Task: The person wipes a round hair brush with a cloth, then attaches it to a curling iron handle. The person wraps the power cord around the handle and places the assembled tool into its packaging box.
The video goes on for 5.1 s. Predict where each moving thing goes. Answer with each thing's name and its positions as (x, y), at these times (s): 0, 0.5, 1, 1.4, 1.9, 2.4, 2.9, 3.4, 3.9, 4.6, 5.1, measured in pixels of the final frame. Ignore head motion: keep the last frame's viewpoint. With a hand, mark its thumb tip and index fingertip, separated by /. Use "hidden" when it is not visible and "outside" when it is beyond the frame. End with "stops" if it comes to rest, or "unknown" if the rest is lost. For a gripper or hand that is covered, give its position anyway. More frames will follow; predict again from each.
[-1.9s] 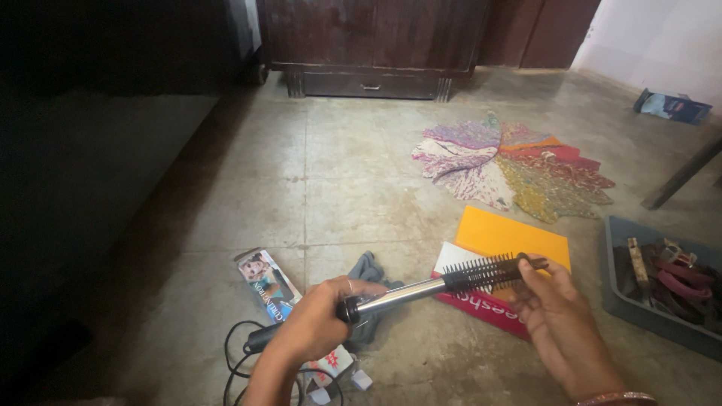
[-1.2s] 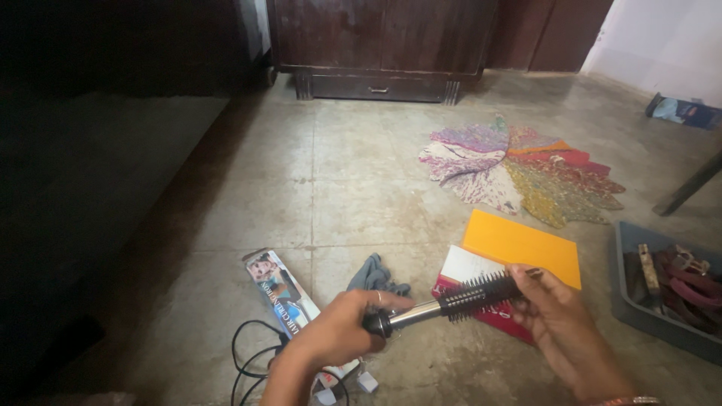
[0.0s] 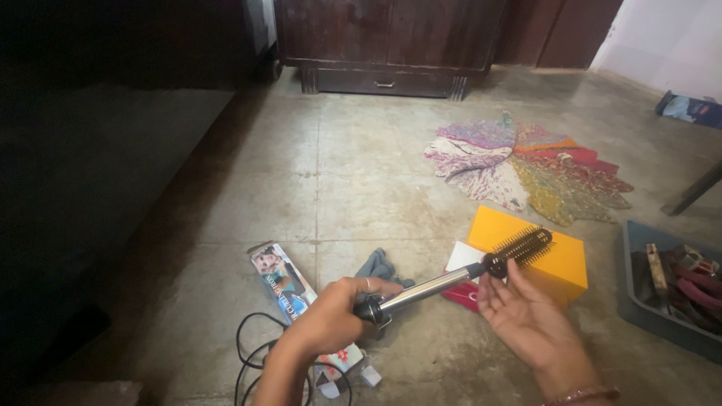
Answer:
black round brush attachment: (518, 250) (488, 253) (468, 263) (465, 260) (471, 268) (473, 274) (476, 275) (476, 275) (479, 260) (476, 250) (454, 236)
black curling iron with power cord: (370, 309) (380, 309) (388, 306) (394, 305) (403, 310) (402, 303) (401, 299) (404, 300) (417, 305) (419, 306) (411, 294)
left hand: (372, 334)/(400, 297) (382, 330)/(411, 291) (397, 327)/(420, 276) (402, 327)/(421, 270) (403, 321)/(431, 274) (400, 311)/(404, 277) (396, 309)/(408, 281) (398, 310)/(412, 280) (432, 321)/(433, 286) (435, 322)/(437, 284) (428, 304)/(430, 276)
right hand: (513, 267)/(499, 267) (467, 281)/(465, 267) (447, 288)/(445, 278) (449, 287)/(455, 264) (482, 268)/(497, 241) (477, 268)/(503, 256) (476, 266)/(503, 257) (471, 269)/(491, 263) (502, 251)/(496, 253) (493, 250)/(491, 231) (421, 291)/(469, 241)

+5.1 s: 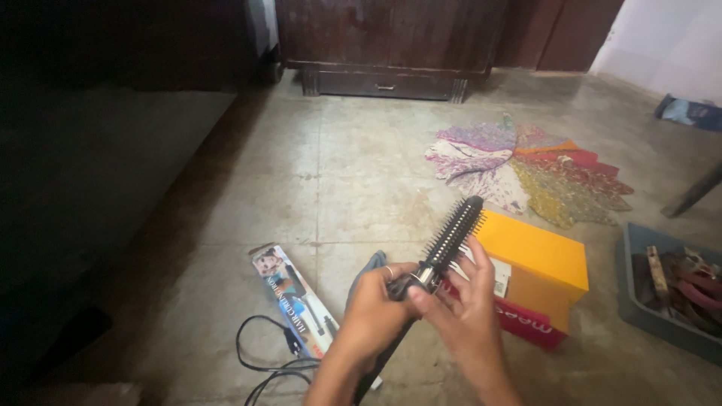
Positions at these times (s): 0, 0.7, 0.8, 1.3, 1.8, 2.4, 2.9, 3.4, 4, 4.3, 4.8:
black round brush attachment: (455, 235) (455, 221) (453, 224) (448, 223) (445, 221) (322, 218) (341, 210) (295, 197) (247, 160) (156, 114) (422, 179)
black curling iron with power cord: (412, 292) (425, 296) (425, 299) (423, 300) (415, 293) (364, 275) (385, 265) (348, 244) (295, 212) (211, 185) (401, 237)
left hand: (428, 302)/(431, 274) (423, 279)/(432, 268) (422, 281)/(430, 269) (421, 276)/(425, 272) (408, 264)/(420, 268) (330, 257)/(357, 258) (385, 256)/(391, 261) (344, 250)/(336, 245) (307, 210)/(330, 226) (235, 185)/(258, 205) (403, 250)/(406, 275)
right hand: (422, 289)/(470, 240) (439, 278)/(457, 247) (440, 277)/(457, 248) (442, 287)/(455, 253) (431, 290)/(459, 239) (392, 338)/(396, 290) (424, 302)/(414, 290) (440, 296)/(433, 324) (416, 314)/(424, 343) (485, 295)/(484, 306) (519, 242)/(521, 232)

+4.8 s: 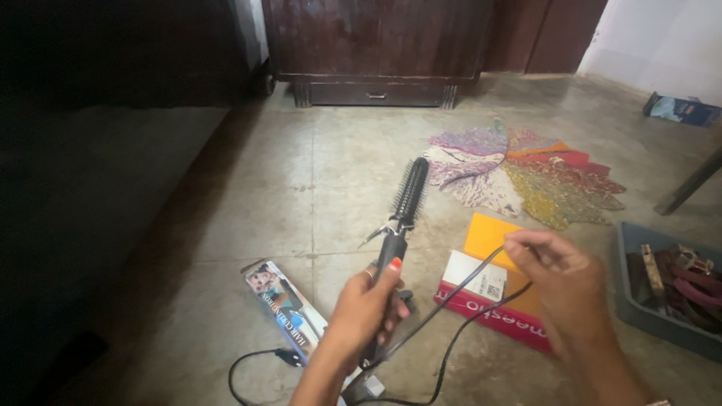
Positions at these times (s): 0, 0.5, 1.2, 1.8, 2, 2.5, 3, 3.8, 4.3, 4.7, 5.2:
black round brush attachment: (411, 192) (431, 208) (414, 187) (459, 199) (457, 203) (445, 212) (426, 215) (369, 236) (350, 230) (348, 233) (338, 237)
black curling iron with power cord: (393, 251) (412, 268) (400, 250) (428, 262) (431, 269) (433, 283) (431, 292) (426, 304) (425, 288) (420, 282) (416, 284)
left hand: (395, 265)/(400, 289) (446, 311)/(411, 311) (416, 282)/(409, 297) (439, 307)/(435, 312) (446, 317)/(448, 318) (431, 286)/(444, 305) (432, 302)/(407, 281) (424, 292)/(430, 287) (419, 282)/(416, 271) (411, 272)/(410, 267) (412, 278)/(399, 265)
right hand: (511, 251)/(512, 241) (498, 219)/(502, 210) (430, 275)/(423, 249) (444, 270)/(445, 258) (446, 270)/(451, 266) (448, 276)/(450, 276) (444, 278)/(445, 283) (440, 284)/(448, 280) (429, 311)/(433, 275) (438, 320)/(452, 272) (452, 309)/(422, 307)

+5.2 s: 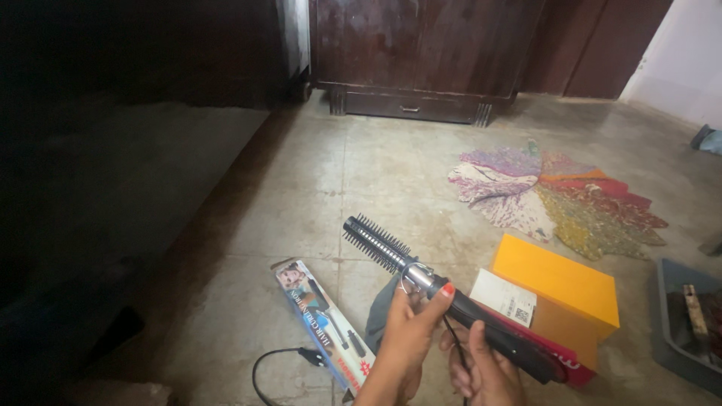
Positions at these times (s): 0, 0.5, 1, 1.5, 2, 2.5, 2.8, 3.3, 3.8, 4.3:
black round brush attachment: (376, 245) (352, 243) (372, 233) (404, 238) (399, 240) (394, 236) (366, 226) (366, 224) (367, 226) (403, 213)
black curling iron with power cord: (447, 298) (415, 295) (412, 299) (456, 309) (445, 314) (450, 309) (431, 295) (417, 291) (398, 293) (406, 291)
left hand: (446, 291)/(432, 278) (427, 297)/(404, 266) (426, 300)/(403, 264) (457, 306)/(460, 284) (454, 307)/(451, 287) (450, 293)/(459, 283) (430, 278)/(430, 267) (427, 282)/(401, 257) (413, 286)/(383, 259) (428, 286)/(396, 257)
right hand: (481, 326)/(449, 322) (443, 346)/(431, 331) (464, 324)/(467, 319) (507, 292)/(518, 296) (482, 319)/(483, 328) (467, 330)/(454, 322) (445, 341)/(427, 327) (432, 329)/(418, 335) (434, 336)/(432, 320) (466, 334)/(462, 323)

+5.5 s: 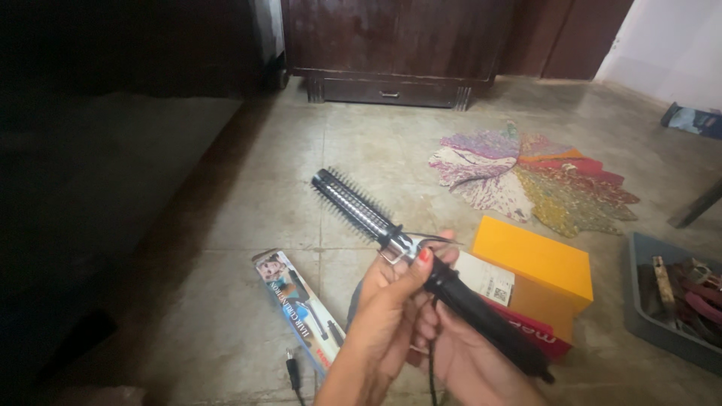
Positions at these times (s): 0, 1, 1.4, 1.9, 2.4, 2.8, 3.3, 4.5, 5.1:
black round brush attachment: (353, 206) (349, 202) (356, 201) (360, 187) (360, 184) (356, 194) (320, 181) (274, 182) (59, 196)
black curling iron with power cord: (434, 274) (384, 269) (360, 264) (367, 264) (407, 280) (427, 275) (385, 259) (374, 237) (218, 216)
left hand: (426, 251)/(442, 238) (401, 259)/(367, 223) (374, 251)/(347, 229) (386, 257)/(359, 223) (411, 268)/(414, 243) (424, 256)/(441, 241) (393, 246)/(367, 219) (370, 221)/(362, 204) (213, 198)/(178, 199)
right hand: (446, 304)/(432, 312) (419, 310)/(398, 320) (440, 320)/(444, 307) (464, 288)/(460, 298) (487, 272)/(484, 299) (489, 278)/(480, 299) (515, 284)/(505, 292) (419, 353)/(409, 352) (527, 285)/(522, 285)

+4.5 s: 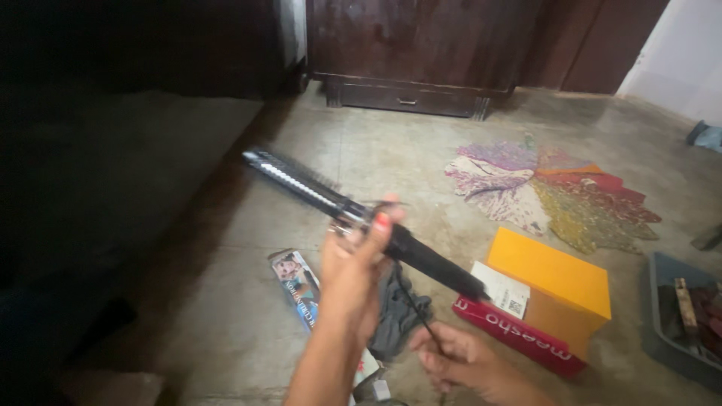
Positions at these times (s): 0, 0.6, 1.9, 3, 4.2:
black round brush attachment: (296, 180) (100, 187) (339, 195) (382, 174) (337, 190)
black curling iron with power cord: (389, 237) (242, 211) (401, 264) (427, 274) (423, 253)
left hand: (386, 221)/(378, 204) (238, 194)/(205, 194) (415, 250)/(377, 223) (434, 260)/(426, 231) (427, 241)/(396, 217)
right hand: (429, 353)/(419, 352) (538, 291)/(533, 291) (424, 313)/(429, 291) (480, 288)/(473, 293) (443, 297)/(421, 290)

